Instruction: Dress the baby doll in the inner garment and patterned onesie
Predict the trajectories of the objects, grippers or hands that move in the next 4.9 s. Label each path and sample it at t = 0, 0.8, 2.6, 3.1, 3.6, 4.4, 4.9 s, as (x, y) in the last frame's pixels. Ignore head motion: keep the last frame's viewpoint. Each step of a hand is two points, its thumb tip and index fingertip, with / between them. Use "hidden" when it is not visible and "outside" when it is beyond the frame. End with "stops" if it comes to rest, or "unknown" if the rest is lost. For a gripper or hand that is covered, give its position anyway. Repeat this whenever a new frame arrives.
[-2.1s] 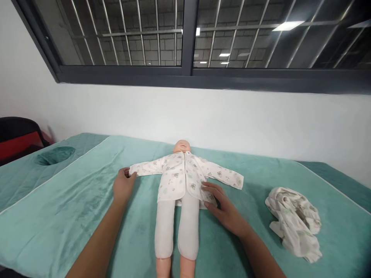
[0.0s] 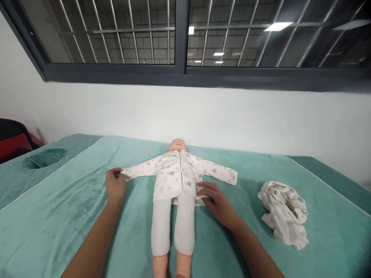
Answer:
baby doll: (176, 195) (176, 195) (176, 195) (176, 195) (176, 195) (176, 195) (185, 190)
white long-sleeved baby shirt: (177, 173) (177, 173) (178, 175) (178, 175) (178, 175) (178, 175) (185, 171)
white patterned onesie pants: (284, 212) (284, 212) (284, 212) (287, 211) (256, 253) (187, 264) (187, 264)
left hand: (125, 174)/(121, 170) (125, 174)/(122, 170) (121, 179)/(121, 175) (318, 265)/(308, 236) (231, 265)/(222, 265) (161, 188)/(157, 183) (179, 184)/(173, 171)

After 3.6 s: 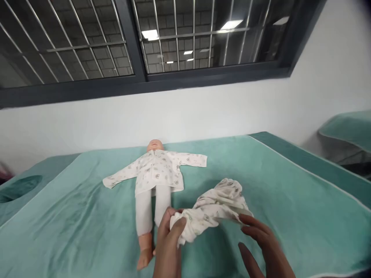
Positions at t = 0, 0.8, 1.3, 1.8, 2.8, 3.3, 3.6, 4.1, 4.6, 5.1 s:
baby doll: (154, 187) (154, 187) (159, 179) (174, 178) (159, 194) stops
white long-sleeved baby shirt: (157, 169) (157, 169) (159, 164) (173, 163) (161, 178) stops
white patterned onesie pants: (212, 207) (165, 231) (165, 231) (165, 231) (188, 231) (188, 229) (173, 229) (165, 215) (153, 204) (160, 206)
left hand: (185, 215)/(184, 219) (138, 183)/(137, 180) (153, 175)/(150, 167) (168, 174)/(163, 165) (136, 210)/(138, 220) (186, 202)/(184, 204) (173, 185)/(173, 186) (139, 177)/(140, 160) (123, 157)/(121, 157) (151, 158)/(159, 150)
right hand: (237, 244)/(234, 224) (183, 177)/(184, 174) unknown

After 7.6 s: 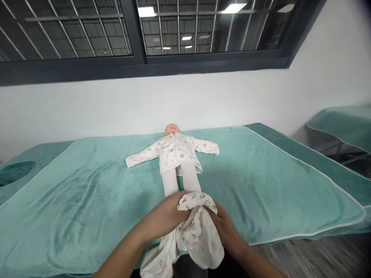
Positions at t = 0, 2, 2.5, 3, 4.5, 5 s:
white patterned onesie pants: (188, 232) (176, 189) (176, 194) (178, 194) (178, 199) (179, 228)
left hand: (196, 208)/(204, 202) (165, 160)/(170, 158) (175, 164)/(177, 162) (176, 172)/(179, 165) (169, 172)/(169, 164) unknown
right hand: (202, 205)/(195, 200) (198, 172)/(197, 170) (186, 166)/(185, 163) unknown

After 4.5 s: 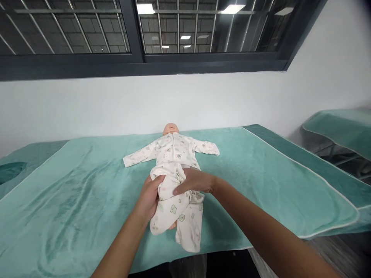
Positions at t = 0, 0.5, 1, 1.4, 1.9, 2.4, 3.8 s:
white long-sleeved baby shirt: (174, 149) (174, 149) (174, 149) (174, 149) (171, 151) (193, 136) (193, 136)
white patterned onesie pants: (177, 202) (178, 233) (177, 231) (176, 214) (177, 211) (177, 211) (179, 182)
right hand: (174, 195)/(168, 187) (177, 202)/(174, 201) (179, 206)/(175, 201) (171, 192)/(169, 191) (181, 167)/(182, 164) (221, 161)/(224, 162) (186, 147)/(190, 150)

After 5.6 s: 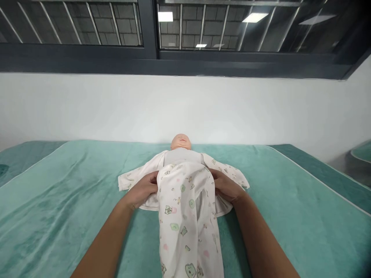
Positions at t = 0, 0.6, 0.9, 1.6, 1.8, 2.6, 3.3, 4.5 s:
white patterned onesie pants: (188, 215) (188, 215) (187, 214) (186, 221) (185, 223) (184, 213) (184, 210) (185, 213)
left hand: (163, 189)/(169, 177) (164, 179)/(168, 169) (168, 175)/(166, 172) (171, 172)/(167, 172) (175, 172)/(165, 176) (160, 169)/(163, 171) (170, 178)/(170, 171) (163, 166)/(163, 169)
right hand: (202, 184)/(198, 180) (202, 174)/(200, 171) (202, 175)/(200, 169) (198, 171)/(198, 171) (192, 167)/(194, 171) (196, 161)/(201, 169) (200, 175)/(201, 176) (197, 167)/(197, 169)

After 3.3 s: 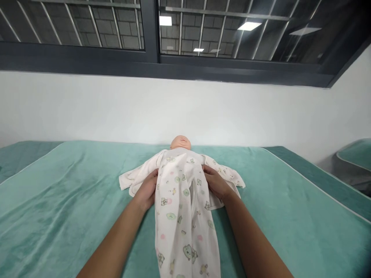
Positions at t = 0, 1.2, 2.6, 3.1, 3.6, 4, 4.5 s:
left hand: (170, 178)/(170, 171) (163, 167)/(163, 170) (160, 162)/(161, 162) (164, 160)/(166, 158) (160, 159)/(160, 164) (159, 162)/(162, 159) (161, 168)/(159, 179)
right hand: (199, 175)/(200, 176) (196, 167)/(196, 169) (174, 152)/(178, 155) (193, 158)/(191, 157) (184, 159)/(178, 155) (193, 160)/(190, 157) (196, 164)/(195, 165)

